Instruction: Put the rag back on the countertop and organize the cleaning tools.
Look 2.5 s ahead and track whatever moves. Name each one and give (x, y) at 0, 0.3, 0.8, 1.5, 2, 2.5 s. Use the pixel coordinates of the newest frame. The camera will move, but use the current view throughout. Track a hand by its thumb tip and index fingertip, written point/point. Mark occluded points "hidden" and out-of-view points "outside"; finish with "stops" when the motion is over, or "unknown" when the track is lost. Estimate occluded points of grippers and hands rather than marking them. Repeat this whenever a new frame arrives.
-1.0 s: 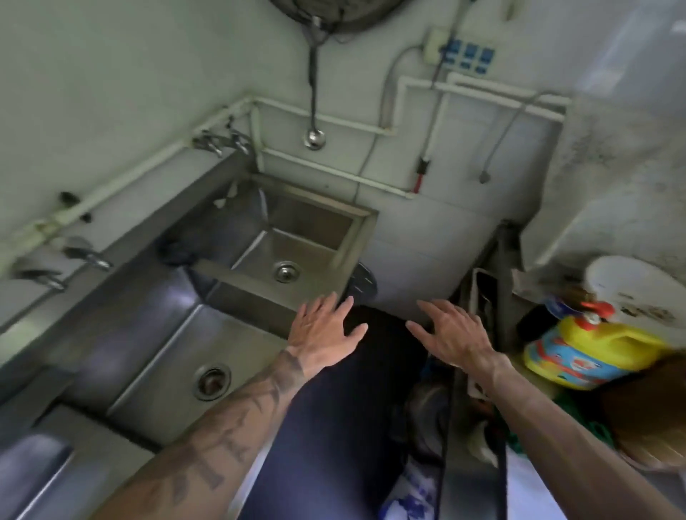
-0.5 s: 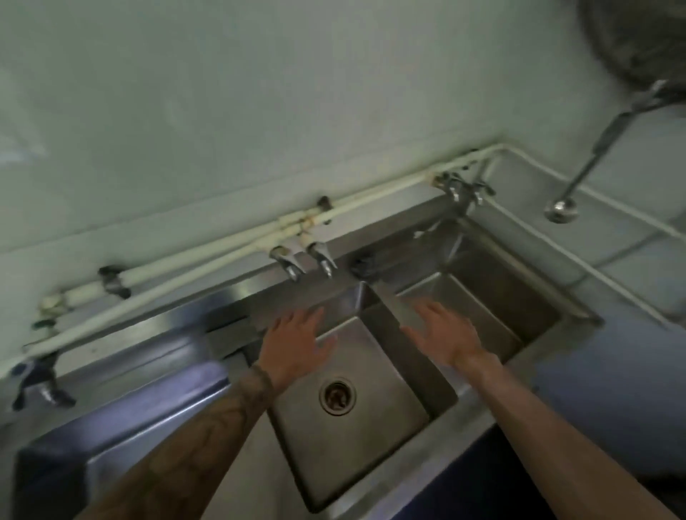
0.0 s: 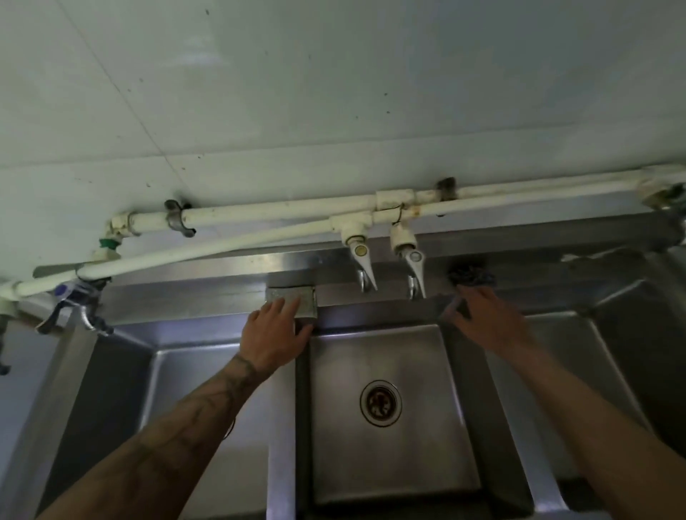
gray scouring pad: (293, 301) (292, 301) (298, 304) (380, 383) outside hidden
dark steel wool scrubber: (471, 276) (464, 276) (448, 292) (513, 508) hidden hidden
left hand: (313, 323)/(298, 294) (314, 320)/(302, 289) (315, 316)/(310, 302) (374, 401)/(387, 391) outside unknown
right hand: (447, 310)/(456, 290) (458, 299)/(466, 271) (451, 302)/(443, 284) outside/(511, 484) unknown

